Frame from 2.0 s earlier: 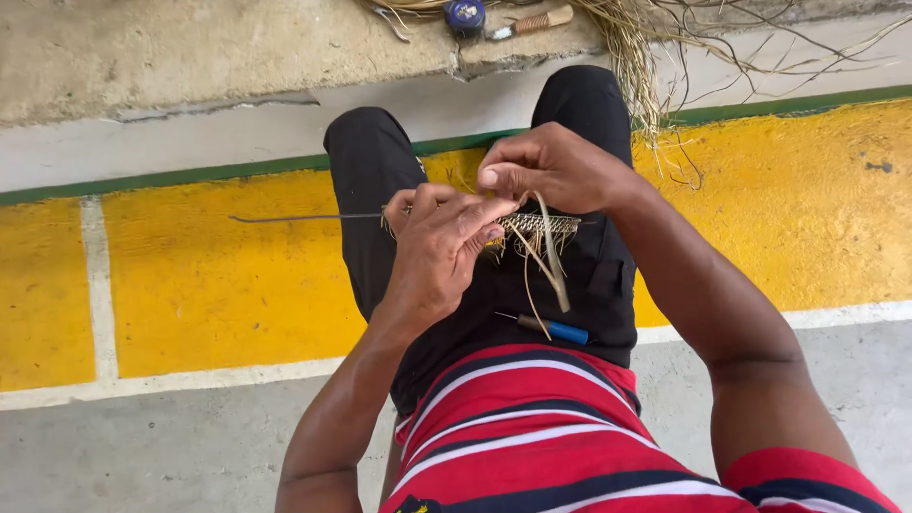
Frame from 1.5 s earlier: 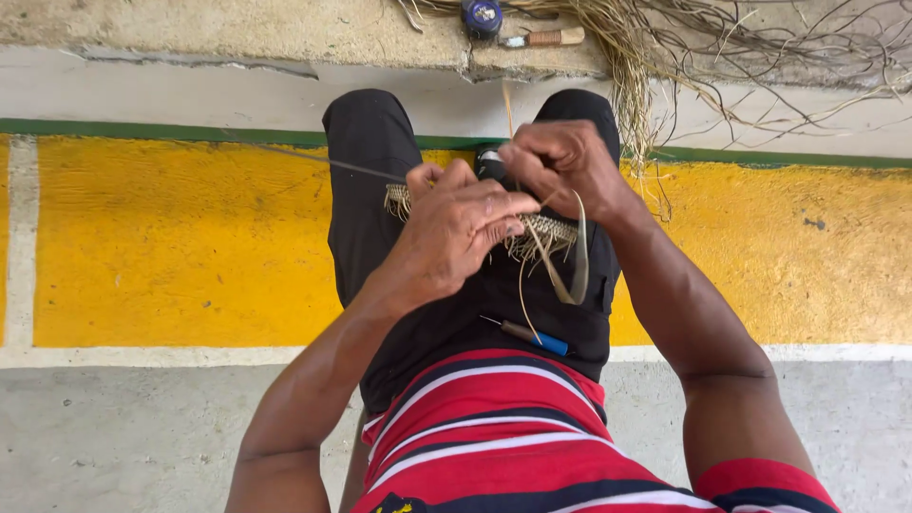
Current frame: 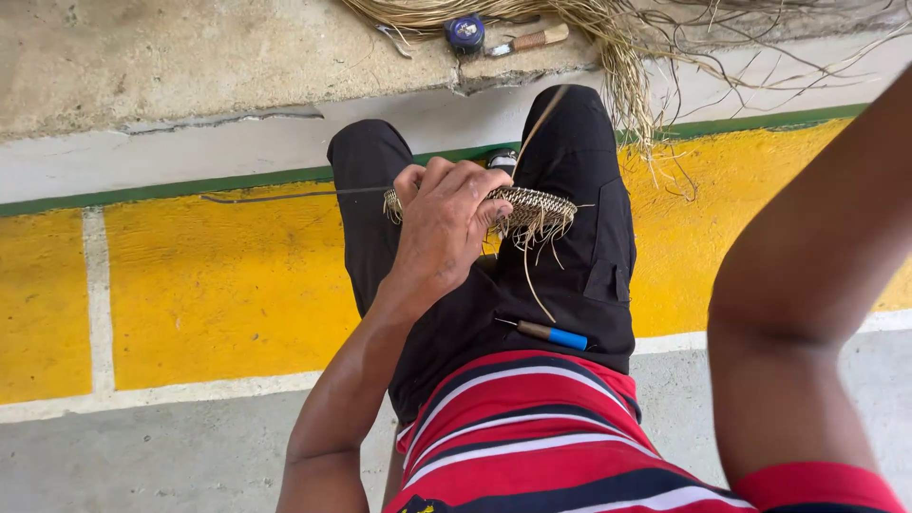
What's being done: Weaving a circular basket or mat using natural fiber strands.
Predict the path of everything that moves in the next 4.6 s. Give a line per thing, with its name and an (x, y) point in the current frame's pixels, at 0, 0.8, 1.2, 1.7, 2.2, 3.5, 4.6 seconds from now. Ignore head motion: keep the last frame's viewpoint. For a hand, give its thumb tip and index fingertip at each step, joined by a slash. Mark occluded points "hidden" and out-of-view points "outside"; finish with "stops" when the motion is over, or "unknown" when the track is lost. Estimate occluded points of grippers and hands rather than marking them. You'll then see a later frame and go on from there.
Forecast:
round woven fiber mat: (484, 204) (479, 211) (474, 211) (475, 221) (480, 218) (488, 215) (475, 211)
long pale fiber strand: (542, 120) (533, 78) (526, 90) (591, 264) (566, 320) (610, 234) (533, 74)
left hand: (512, 207)/(510, 180) (509, 213)/(509, 181) (506, 213)/(505, 177) (495, 227)/(499, 189) (503, 253)/(507, 216) (508, 227)/(508, 199) (502, 212)/(490, 184)
right hand: (698, 23)/(726, 13) (554, 192)/(564, 180) (516, 207)/(524, 196) (516, 233)/(513, 219) (502, 224)/(492, 220) (501, 170)/(501, 172) (574, 36)/outside

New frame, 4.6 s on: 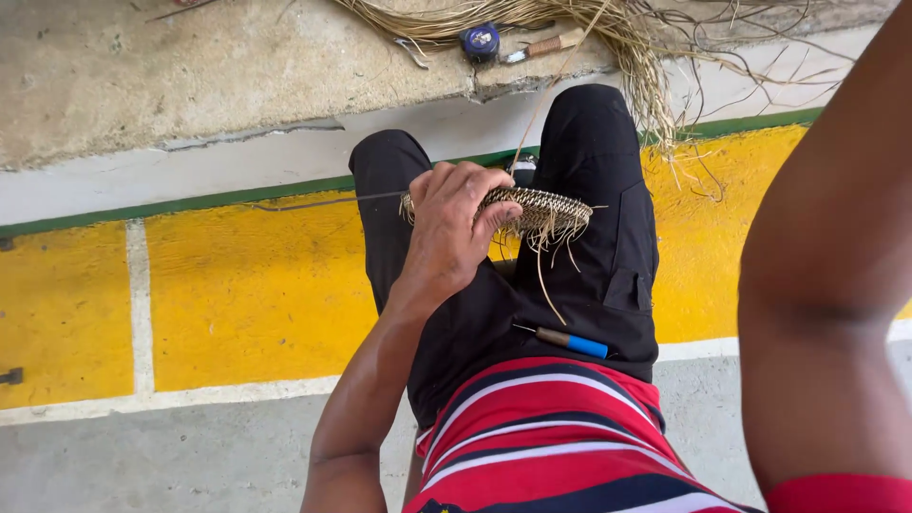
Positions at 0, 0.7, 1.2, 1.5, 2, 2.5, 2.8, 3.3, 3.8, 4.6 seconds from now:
blue-handled awl: (567, 341) (567, 341) (567, 341) (567, 341) (554, 339) (555, 260) (558, 265) (558, 268) (553, 271) hidden
long pale fiber strand: (559, 74) (529, 86) (555, 100) (695, 193) (602, 168) (586, 115) (517, 172) (550, 152) (543, 161) (486, 187)
left hand: (522, 209)/(511, 182) (531, 224)/(514, 190) (527, 221)/(514, 182) (529, 223)/(517, 186) (533, 213)/(506, 174) (523, 225)/(503, 195) (519, 230)/(504, 200) (519, 230)/(506, 200) (520, 231)/(505, 203) (508, 231)/(500, 212)
right hand: (599, 39)/(613, 0) (541, 197)/(546, 189) (521, 213)/(526, 200) (524, 218)/(524, 205) (552, 351)/(549, 325) (548, 266)/(542, 231) (540, 264)/(535, 228) (541, 270)/(534, 229) (540, 273)/(531, 223) (527, 265)/(524, 225)

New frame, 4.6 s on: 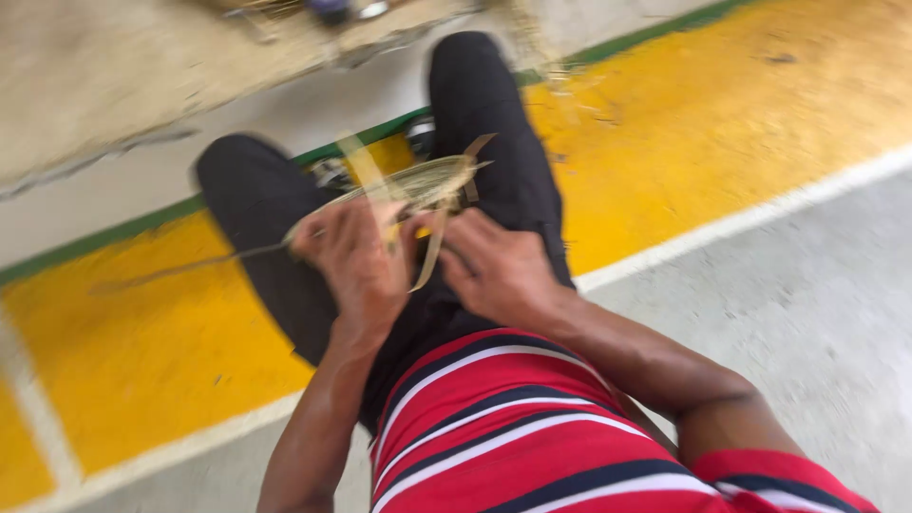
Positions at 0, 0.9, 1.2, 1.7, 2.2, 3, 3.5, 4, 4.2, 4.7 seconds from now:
round woven fiber mat: (385, 200) (397, 195) stops
blue-handled awl: hidden (490, 238) (483, 233) (476, 229) (474, 235) (467, 231) (456, 229) (448, 232) (442, 228) (436, 231)
long pale fiber strand: (373, 178) (422, 111) (450, 124) (456, 108) (414, 95) (442, 75) (462, 67) (469, 65) (497, 57) (457, 51)
left hand: (414, 219)/(397, 204) (432, 202)/(398, 186) (432, 205)/(404, 190) (428, 199)/(391, 183) (425, 198)/(386, 184) (425, 199)/(388, 186) (418, 193)/(380, 180) (412, 193)/(373, 179) stops
right hand: (445, 254)/(426, 215) (464, 232)/(443, 190) (459, 234)/(445, 198) (454, 233)/(436, 193) (455, 232)/(432, 191) (453, 229)/(434, 194) (445, 227)/(420, 188) (440, 230)/(412, 190) (437, 223)/(416, 185) (435, 224)/(407, 187)

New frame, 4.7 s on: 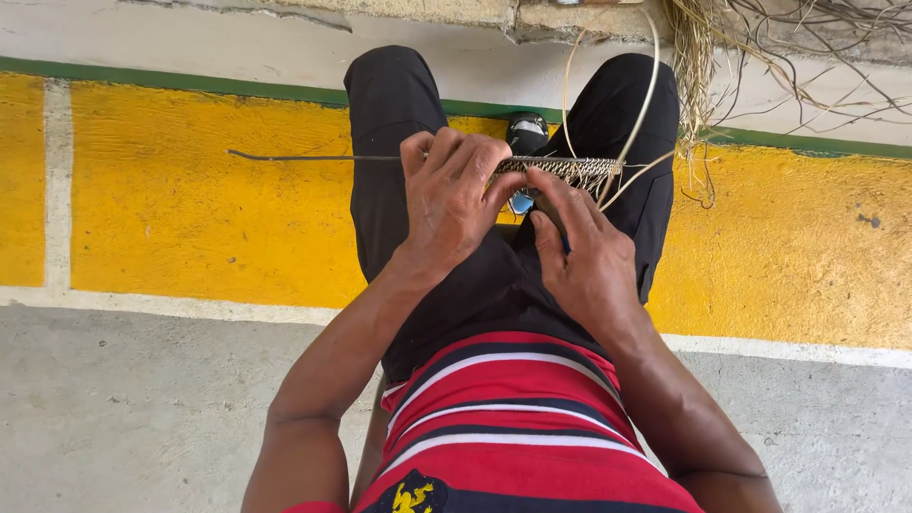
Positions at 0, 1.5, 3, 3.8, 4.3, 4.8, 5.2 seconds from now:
round woven fiber mat: (520, 171) (523, 158) (521, 147) (505, 183) (496, 204) (485, 204) (507, 217)
blue-handled awl: (554, 221) (555, 205) (529, 190) (560, 313) (526, 322) stops
long pale fiber strand: (653, 78) (737, 98) (715, 80) (586, 218) (527, 281) (581, 271) (636, 283)
left hand: (525, 176)/(506, 149) (536, 162)/(519, 140) (520, 146)/(518, 119) unknown
right hand: (536, 216)/(534, 171) (543, 203)/(541, 158) (522, 192)/(525, 155) (569, 320)/(562, 296) (531, 262)/(541, 228) (532, 263)/(525, 238) (573, 273)/(556, 252)

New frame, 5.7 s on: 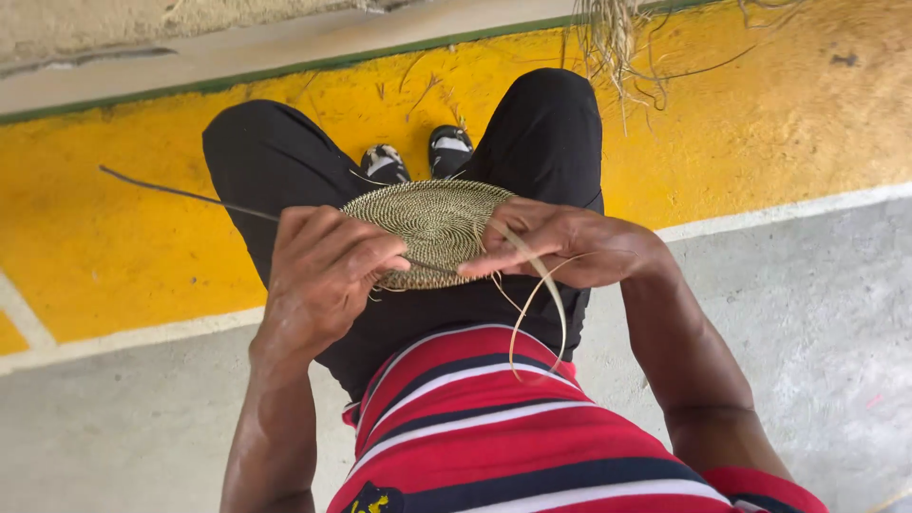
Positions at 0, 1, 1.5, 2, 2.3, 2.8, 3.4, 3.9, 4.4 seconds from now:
round woven fiber mat: (428, 234) (436, 254) (449, 245) (422, 241) (419, 238) (414, 239) (410, 242) (412, 250) (406, 260)
long pale fiber strand: (546, 278) (551, 133) (558, 109) (500, 190) (500, 103) (498, 94) (564, 262) (529, 286) (497, 395)
left hand: (404, 267)/(405, 250) (477, 248)/(475, 225) (469, 235)/(474, 214) (468, 235)/(468, 205) (467, 242)/(461, 205) (462, 251)/(458, 212) (460, 250)/(460, 211) (448, 247)/(457, 206) (452, 306)/(458, 283)
right hand: (529, 275)/(469, 274) (507, 210)/(499, 181) (545, 138)/(537, 173) (693, 267)/(746, 238) (544, 226)/(567, 213) (534, 215)/(548, 204) (466, 237)/(470, 230) (466, 251)/(469, 244) (465, 284)/(455, 264)

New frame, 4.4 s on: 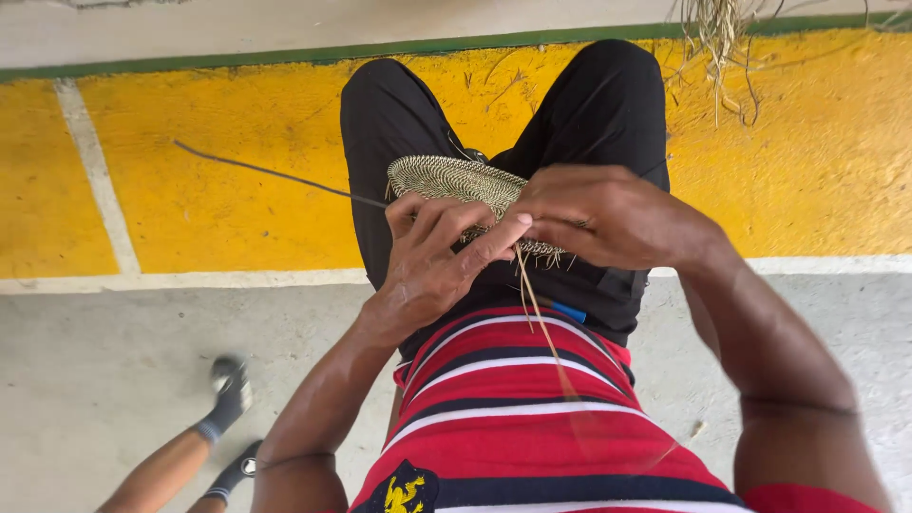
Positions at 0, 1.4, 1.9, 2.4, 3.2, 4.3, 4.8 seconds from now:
round woven fiber mat: (477, 202) (486, 184) (496, 176) (492, 164) (484, 167) (498, 181) (514, 166)
long pale fiber strand: (549, 342) (620, 158) (604, 123) (580, 70) (722, 164) (621, 198) hidden
left hand: (513, 257)/(525, 225) (534, 192)/(547, 161) (530, 185)/(545, 159) (526, 165)/(526, 131) (516, 166)/(524, 123) (529, 192)/(550, 162) (528, 191)/(548, 163)
right hand: (531, 231)/(523, 211) (532, 113)/(545, 136) unknown

